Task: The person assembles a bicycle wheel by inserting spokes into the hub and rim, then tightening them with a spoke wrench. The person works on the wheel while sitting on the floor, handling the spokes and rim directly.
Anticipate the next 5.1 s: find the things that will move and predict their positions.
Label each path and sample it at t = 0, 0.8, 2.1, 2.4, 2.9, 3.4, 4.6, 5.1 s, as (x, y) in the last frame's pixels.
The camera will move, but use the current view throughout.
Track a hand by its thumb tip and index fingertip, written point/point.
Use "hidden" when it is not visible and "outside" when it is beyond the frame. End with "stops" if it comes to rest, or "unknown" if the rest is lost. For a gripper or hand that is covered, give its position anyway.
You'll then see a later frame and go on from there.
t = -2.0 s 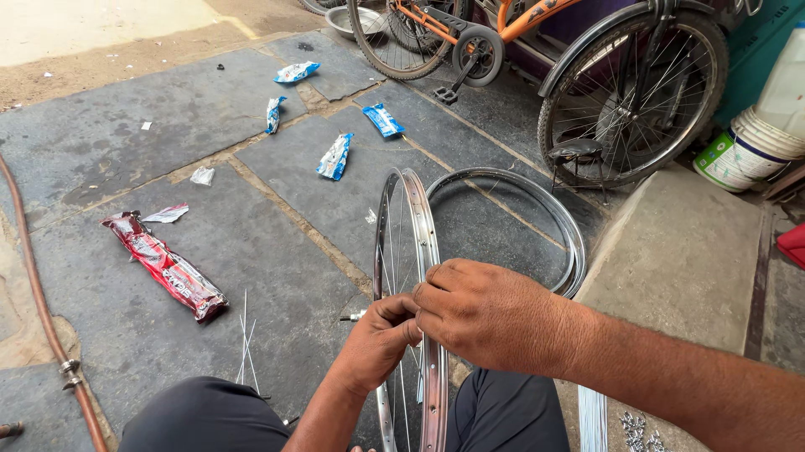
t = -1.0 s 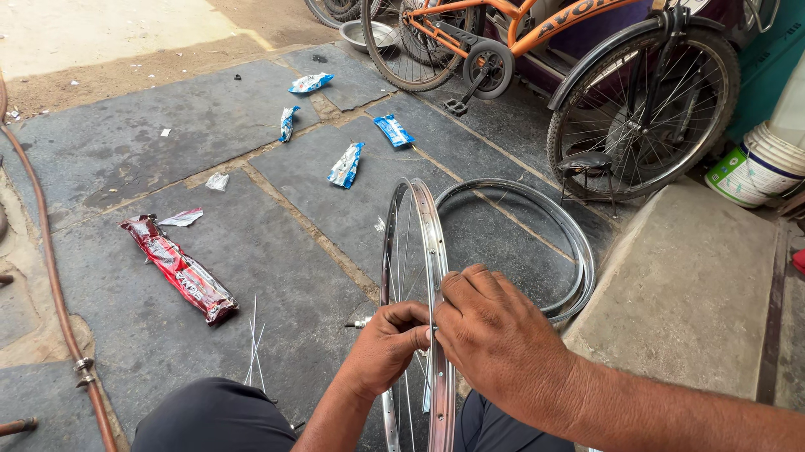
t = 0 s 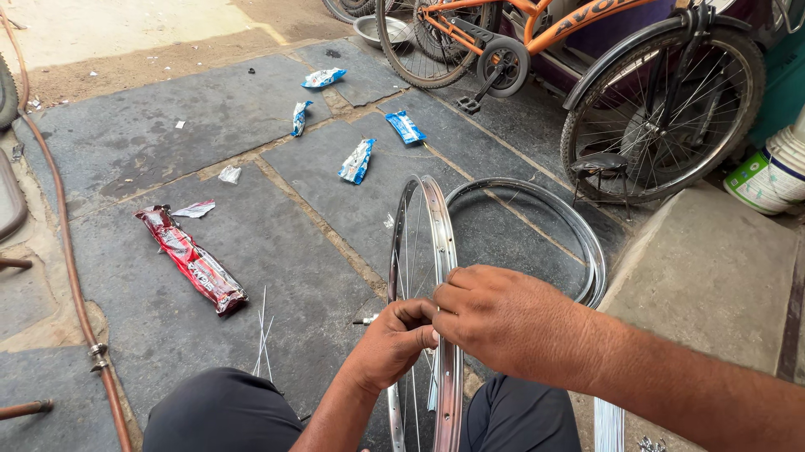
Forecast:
chrome bicycle wheel with hub and spokes: (425, 320) (420, 308) (432, 314) (433, 318) (418, 315) (441, 301) hidden (450, 299)
left hand: (442, 332)/(445, 325) (440, 326)/(445, 315) (440, 324)/(450, 308) (407, 317)/(420, 297) (409, 297)/(406, 308) (450, 320)/(449, 332) unknown
right hand: (463, 337)/(452, 324) (458, 337)/(462, 326) (460, 330)/(455, 320) (455, 328)/(463, 309) outside outside outside outside

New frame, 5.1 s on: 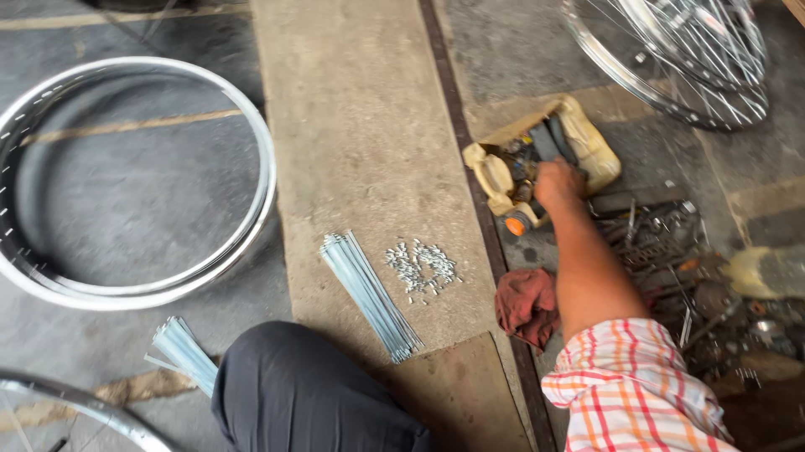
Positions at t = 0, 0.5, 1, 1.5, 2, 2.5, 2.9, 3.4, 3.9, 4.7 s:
chrome bicycle wheel with hub and spokes: (63, 427) outside outside outside outside outside outside outside outside outside
round metal spoke wrench: (475, 200) (379, 239) outside outside outside outside outside outside outside outside
left hand: (179, 407)/(204, 402) outside outside outside outside outside outside outside outside outside
right hand: (541, 175)/(540, 168) (379, 227)/(379, 223) outside outside outside outside outside outside outside outside

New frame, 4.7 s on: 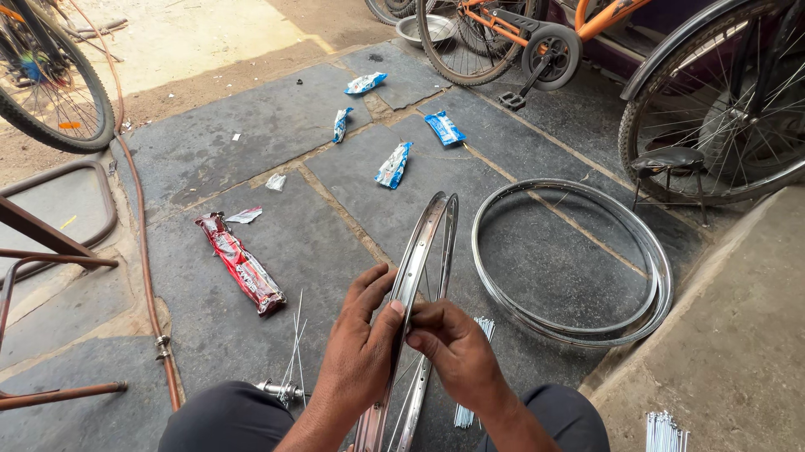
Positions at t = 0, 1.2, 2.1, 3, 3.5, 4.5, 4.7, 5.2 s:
round metal spoke wrench: (410, 326) (408, 334) (416, 341) (407, 340) (412, 335) (413, 345) (413, 347) outside
left hand: (393, 302)/(391, 271) (394, 302)/(394, 271) (399, 306)/(398, 274) (389, 304)/(389, 270) (396, 307)/(396, 272) (387, 302)/(386, 270) (392, 304)/(391, 276) (404, 348)/(393, 331)
right hand: (408, 333)/(407, 315) (409, 340)/(407, 319) (396, 321)/(408, 305) (383, 324)/(387, 302) (396, 317)/(407, 304) (389, 330)/(397, 323) (389, 334)/(401, 330) outside

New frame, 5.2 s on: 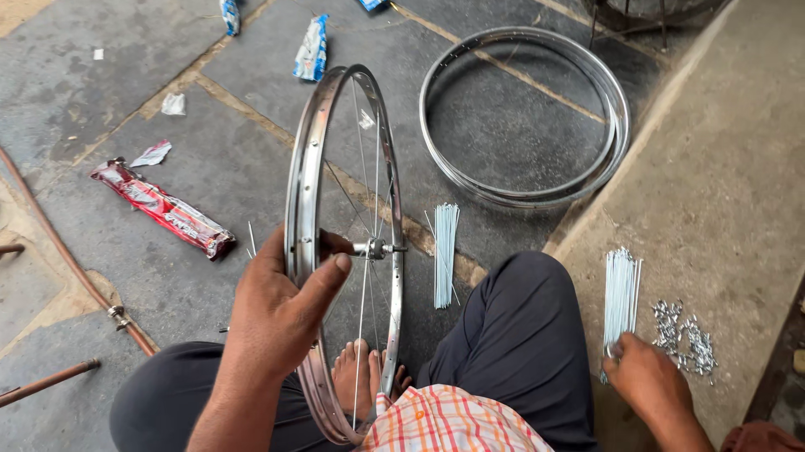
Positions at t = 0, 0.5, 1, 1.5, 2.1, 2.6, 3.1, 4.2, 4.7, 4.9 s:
chrome bicycle wheel with hub and spokes: (350, 251) (386, 233) (379, 232) (380, 233) (384, 235) (384, 234) (355, 236) (432, 232) (457, 247) (460, 240)
round metal spoke wrench: (533, 385) (618, 445) stops
small bunch of silver spokes: hidden hidden (621, 320) (645, 326) (639, 310) (682, 298) (733, 215) (628, 240) (643, 273) (629, 264)
left hand: (344, 259)/(332, 243) (356, 253)/(329, 215) (342, 257)/(315, 211) (346, 257)/(318, 214) (351, 257)/(322, 213) (336, 229)/(324, 207) (329, 235)/(338, 239) (450, 239)/(419, 234) (484, 281)/(452, 248) (474, 273)/(452, 228)
right hand: (602, 359)/(616, 353) (619, 324)/(640, 321) (615, 311)/(632, 309) (638, 311)/(649, 311) (624, 305)/(636, 313) (677, 285)/(670, 280) (706, 212)/(696, 206) (612, 255)/(624, 234) (641, 290)/(657, 274) (632, 286)/(650, 271)

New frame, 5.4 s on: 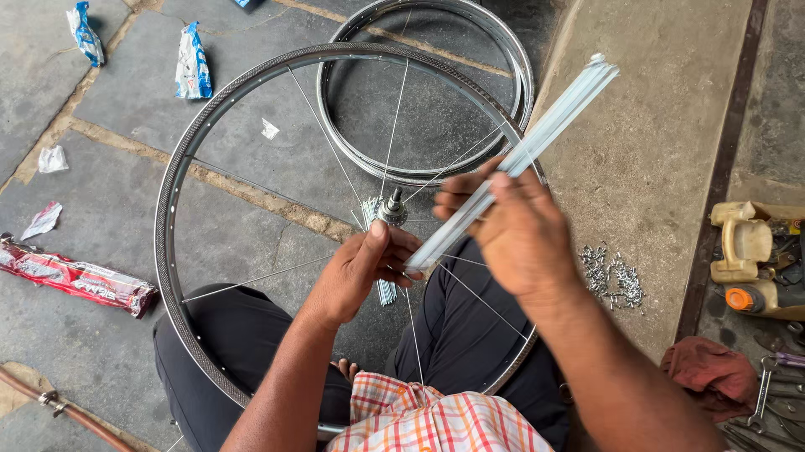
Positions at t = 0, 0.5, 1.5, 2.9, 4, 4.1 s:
chrome bicycle wheel with hub and spokes: (375, 229) (346, 227) (338, 228) (344, 228) stops
small bunch of silver spokes: (513, 166) (403, 152) (382, 141) (360, 138) (328, 133) (340, 132)
left hand: (377, 222)/(412, 243) (371, 236)/(380, 246) (353, 235)/(361, 237) (349, 229)/(354, 228) (328, 219)/(337, 210) (335, 222)/(344, 218)
right hand: (496, 183)/(485, 180) (403, 193)/(392, 197) (415, 208)/(402, 192) (425, 217)/(416, 202) (410, 210)/(407, 197) (416, 207)/(408, 192)

